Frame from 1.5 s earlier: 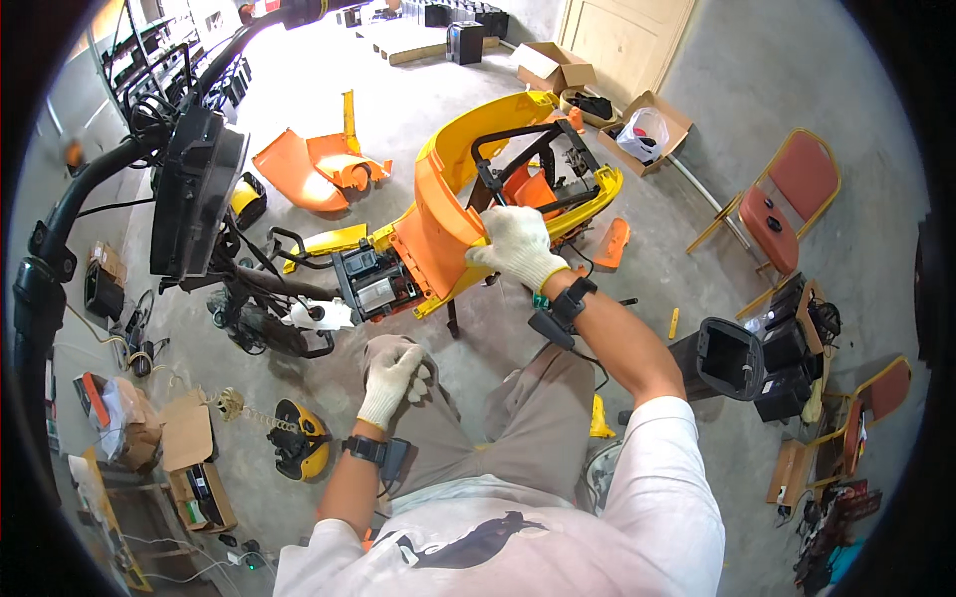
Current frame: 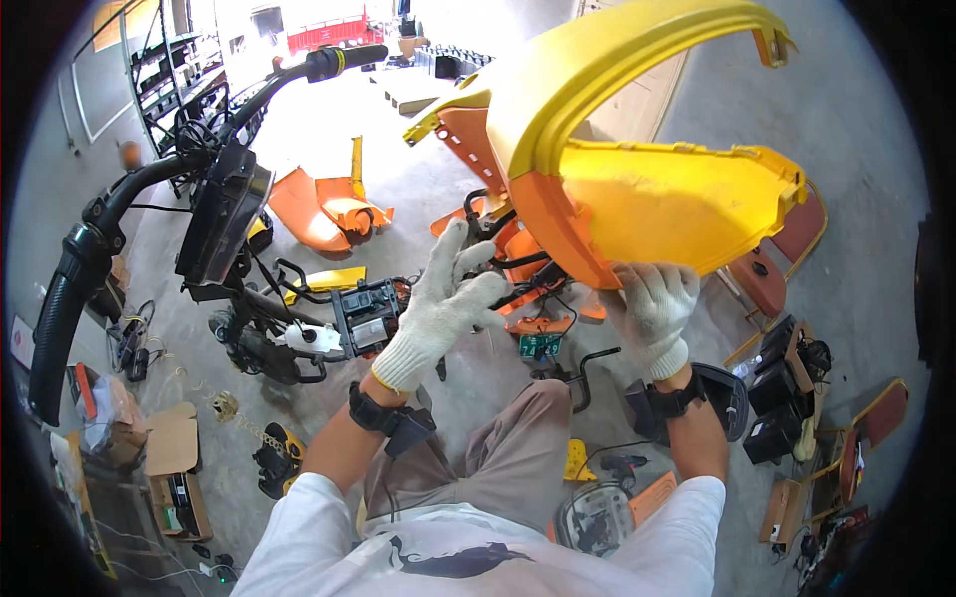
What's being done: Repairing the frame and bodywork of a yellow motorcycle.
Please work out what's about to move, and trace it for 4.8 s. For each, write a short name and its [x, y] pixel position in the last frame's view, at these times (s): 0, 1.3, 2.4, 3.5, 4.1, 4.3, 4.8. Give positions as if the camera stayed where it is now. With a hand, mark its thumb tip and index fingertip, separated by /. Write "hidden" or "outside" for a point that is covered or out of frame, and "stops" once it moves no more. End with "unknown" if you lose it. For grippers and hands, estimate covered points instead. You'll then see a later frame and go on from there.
yellow and orange curved body cowl: [605, 164] [569, 245] [742, 438] [667, 517] [678, 504] stops
left hand: [482, 276]/[455, 229] [478, 300]/[463, 268] [570, 397]/[592, 361] [410, 378]/[410, 363] [354, 422]/[357, 405] [305, 451]/[301, 441] [351, 570]/[348, 566]
right hand: [609, 288]/[617, 272] [594, 360]/[628, 342] [676, 479]/[678, 464] [645, 565]/[653, 562] [600, 485]/[591, 487] [608, 407]/[595, 410] [511, 258]/[519, 234]

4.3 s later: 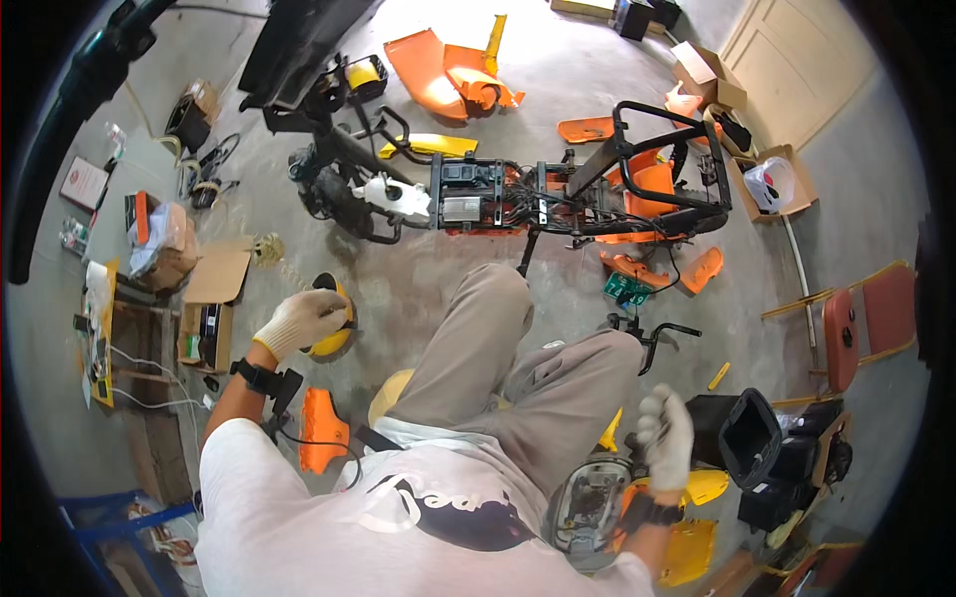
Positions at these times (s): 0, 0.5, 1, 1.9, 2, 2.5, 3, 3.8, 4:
left hand: [344, 318]/[345, 305] [344, 448]/[343, 442] [379, 483]/[375, 481] [351, 362]/[355, 346] [344, 341]/[353, 331] [343, 308]/[360, 300] [381, 355]/[389, 339] [406, 318]/[407, 302] [417, 287]/[424, 270]
right hand: [673, 395]/[659, 391] [643, 189]/[658, 168] [650, 202]/[660, 173] [517, 523]/[520, 523] [485, 534]/[487, 535] [483, 588]/outside [466, 576]/[484, 574] outside unknown

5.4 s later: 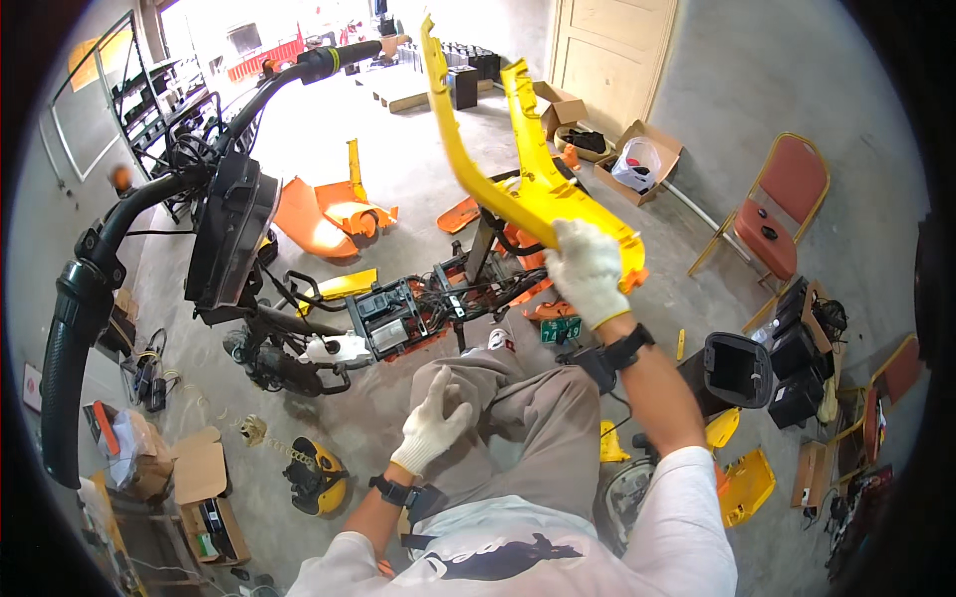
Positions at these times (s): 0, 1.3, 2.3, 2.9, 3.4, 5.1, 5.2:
yellow fairing panel with two long arms: [560, 212] [514, 249] [512, 268] [534, 266] [539, 257] [473, 213] [472, 212]
left hand: [466, 407]/[444, 368] [516, 321]/[512, 310] [444, 382]/[444, 375] [540, 354]/[531, 340] [530, 329]/[532, 326] [489, 274]/[486, 271] [492, 272]/[489, 270]
right hand: [551, 249]/[560, 233] [596, 512]/[597, 512] [558, 496]/[561, 493] [587, 493]/[594, 490] [596, 505]/[601, 499] [593, 507]/[592, 496] [594, 505]/[594, 496]

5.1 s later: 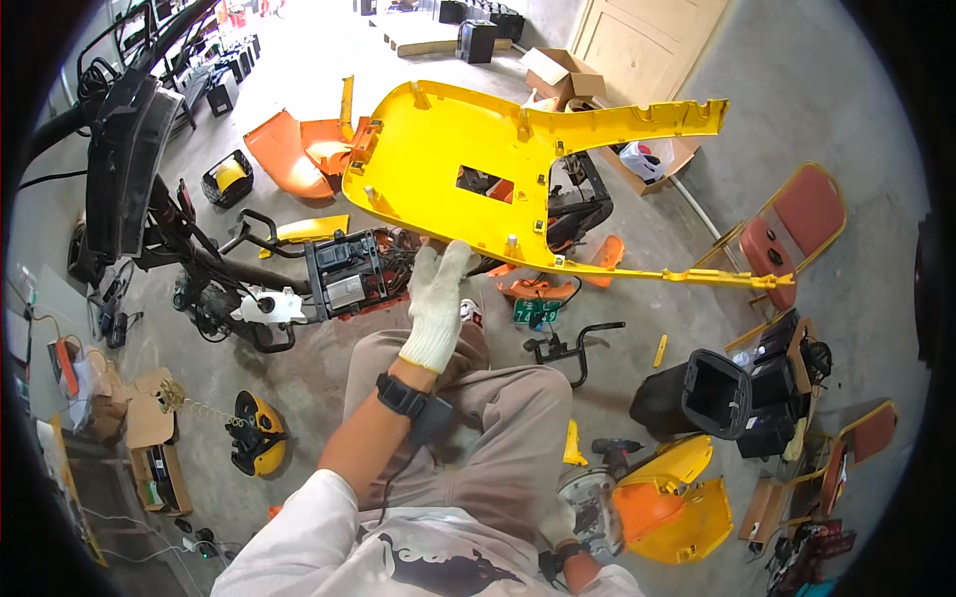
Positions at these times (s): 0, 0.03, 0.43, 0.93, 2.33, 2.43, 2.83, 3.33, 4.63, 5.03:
yellow fairing panel with two long arms: [451, 167] [450, 167] [453, 177] [437, 165] [372, 289] [371, 288] [377, 289] [378, 287] [398, 290] [402, 290]
orange open-frame plastic bracket: hidden hidden [555, 498] [623, 461] [470, 328] [467, 328] [474, 339] [484, 331] [512, 325] [520, 340]
left hand: [454, 243]/[452, 238] [459, 241]/[457, 237] [456, 245]/[463, 238] [456, 267]/[453, 245] [398, 391]/[414, 373] [397, 391]/[413, 373] [403, 397]/[416, 376] [410, 401]/[413, 382] [416, 409]/[419, 393] [414, 407]/[419, 389]
right hand: [541, 508]/[542, 497] [542, 507]/[543, 497] [553, 505]/[555, 496] [656, 503]/[660, 490] [470, 420]/[451, 404] [473, 422]/[455, 404] [496, 394]/[482, 353] [455, 380]/[454, 374] [534, 334]/[530, 329] [540, 347]/[540, 348]

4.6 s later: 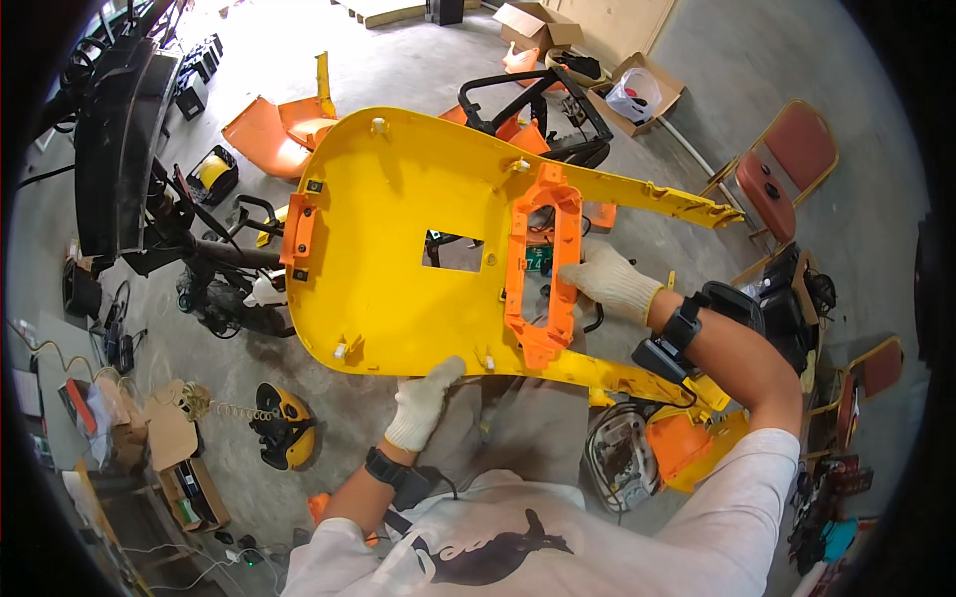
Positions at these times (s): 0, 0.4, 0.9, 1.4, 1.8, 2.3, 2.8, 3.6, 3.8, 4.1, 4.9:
left hand: [455, 364]/[455, 347] [453, 362]/[455, 344] [450, 363]/[450, 337] [441, 359]/[439, 330] [437, 359]/[442, 335] [437, 360]/[441, 340] [441, 364]/[439, 341] [441, 371]/[442, 346] [439, 375]/[441, 352] [442, 372]/[446, 349] [431, 369]/[434, 352]
right hand: [567, 272]/[560, 269] [569, 287]/[569, 288] [563, 273]/[569, 289] [549, 280]/[552, 292] [554, 295]/[564, 298] [543, 287]/[557, 296] [562, 225]/[577, 223] [553, 201]/[570, 173] [552, 200]/[571, 172] [572, 193]/[576, 170] [573, 196]/[575, 173]

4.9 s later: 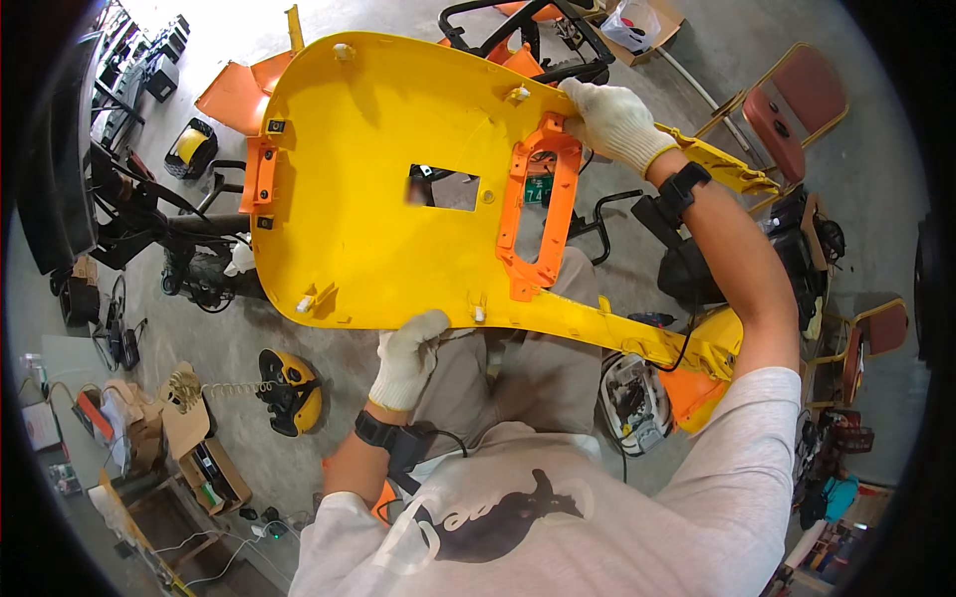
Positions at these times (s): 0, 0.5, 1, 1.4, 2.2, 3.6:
yellow fairing panel with two long arms: [406, 185] [410, 185] [408, 173] [388, 168] [383, 138] [390, 137]
orange open-frame plastic bracket: [538, 206] [541, 213] [554, 212] [536, 187] [519, 131] [524, 129]
left hand: [428, 319]/[429, 299] [434, 319]/[431, 293] [452, 318]/[453, 299] [443, 292]/[456, 280] [426, 211]/[454, 199] [436, 237]/[456, 223]
right hand: [572, 120]/[573, 96] [558, 119]/[567, 105] [581, 108]/[592, 102] [552, 71]/[546, 56] [553, 265]/[548, 296] [560, 54]/[572, 19]

